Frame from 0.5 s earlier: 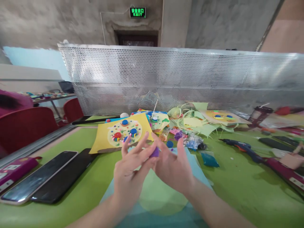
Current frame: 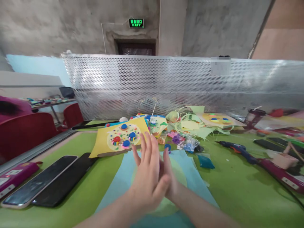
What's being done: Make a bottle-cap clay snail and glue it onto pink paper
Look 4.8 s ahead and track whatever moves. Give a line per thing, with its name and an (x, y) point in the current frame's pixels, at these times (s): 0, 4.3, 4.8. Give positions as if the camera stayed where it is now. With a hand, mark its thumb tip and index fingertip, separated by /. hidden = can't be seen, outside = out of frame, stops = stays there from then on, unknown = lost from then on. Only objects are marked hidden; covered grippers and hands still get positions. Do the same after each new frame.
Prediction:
right hand: (168, 144)/(151, 135) (180, 143)/(166, 132) (178, 145)/(168, 131)

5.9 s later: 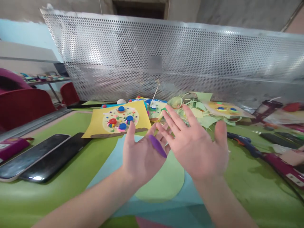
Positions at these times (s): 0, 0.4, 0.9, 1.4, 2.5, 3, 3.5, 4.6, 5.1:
long purple clay roll: (158, 146) (156, 143) (153, 132) (150, 165) stops
left hand: (136, 121)/(159, 120) (129, 117)/(155, 118) (125, 106)/(146, 100) (113, 104)/(140, 107) (133, 118)/(161, 119) (138, 120)/(162, 122) (133, 116)/(159, 116) (148, 128)/(153, 119) (147, 122)/(161, 115)
right hand: (227, 118)/(187, 99) (179, 123)/(169, 105) (154, 139)/(150, 135) (154, 144)/(156, 130) (145, 132)/(163, 117) (147, 131)/(166, 111) (146, 134)/(170, 109) (182, 139)/(181, 105) (205, 119)/(182, 103)

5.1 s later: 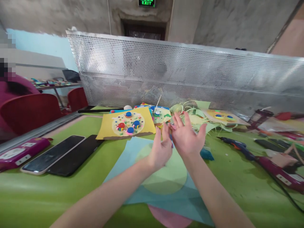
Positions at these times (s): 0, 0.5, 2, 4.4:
small purple clay piece: (171, 145) hidden (162, 140) (169, 148)
left hand: (156, 125)/(167, 120) (162, 127)/(168, 118) (147, 119)/(172, 122) (154, 127)/(173, 130)
right hand: (204, 124)/(185, 111) (196, 124)/(175, 114) (196, 125)/(175, 111) (194, 125)/(176, 113)

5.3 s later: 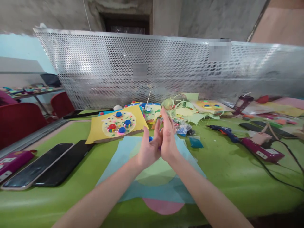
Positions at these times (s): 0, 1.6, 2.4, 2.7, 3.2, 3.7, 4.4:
small purple clay piece: hidden (164, 145) (166, 148) (164, 145) (160, 142) (168, 141) (178, 140)
left hand: (147, 126)/(163, 122) (142, 122)/(167, 123) (140, 121)/(169, 122) (140, 119)/(165, 119) (141, 119)/(164, 122) (148, 123)/(170, 122) (179, 142)/(169, 120)
right hand: (168, 130)/(164, 107) (180, 120)/(169, 106) (176, 122)/(181, 102) (171, 129)/(174, 104) (188, 115)/(170, 105) (175, 119)/(169, 107) (197, 112)/(177, 103)

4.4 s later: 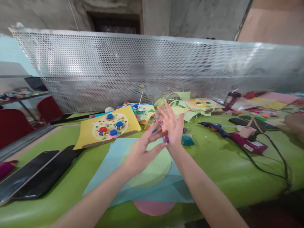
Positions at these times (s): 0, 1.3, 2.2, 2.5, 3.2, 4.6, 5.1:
small purple clay piece: (167, 139) (174, 138) hidden hidden (173, 136) hidden hidden
left hand: (166, 142)/(158, 120) (175, 164)/(155, 125) (182, 182)/(171, 135) (181, 200)/(172, 140) (176, 189)/(167, 134) (176, 164)/(180, 143) (143, 133)/(139, 124)
right hand: (184, 110)/(165, 103) (191, 113)/(171, 103) (182, 114)/(162, 106) (186, 113)/(166, 104) (188, 112)/(166, 103) (182, 116)/(166, 110) (184, 114)/(169, 108)

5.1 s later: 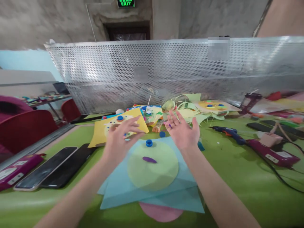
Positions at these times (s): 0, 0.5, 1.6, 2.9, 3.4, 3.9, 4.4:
blue bottle cap: (149, 143) (149, 143) (149, 143) (134, 132) (137, 138) (137, 138) (144, 141)
dark blue hot glue gun: (228, 132) (228, 132) (228, 132) (228, 132) (219, 128) (192, 111) (172, 126)
right hand: (192, 117)/(176, 111) (183, 117)/(168, 114) (153, 146)/(153, 140) (197, 119)/(201, 115) (218, 126)/(227, 134) (194, 120)/(201, 117) (174, 135)/(179, 127)

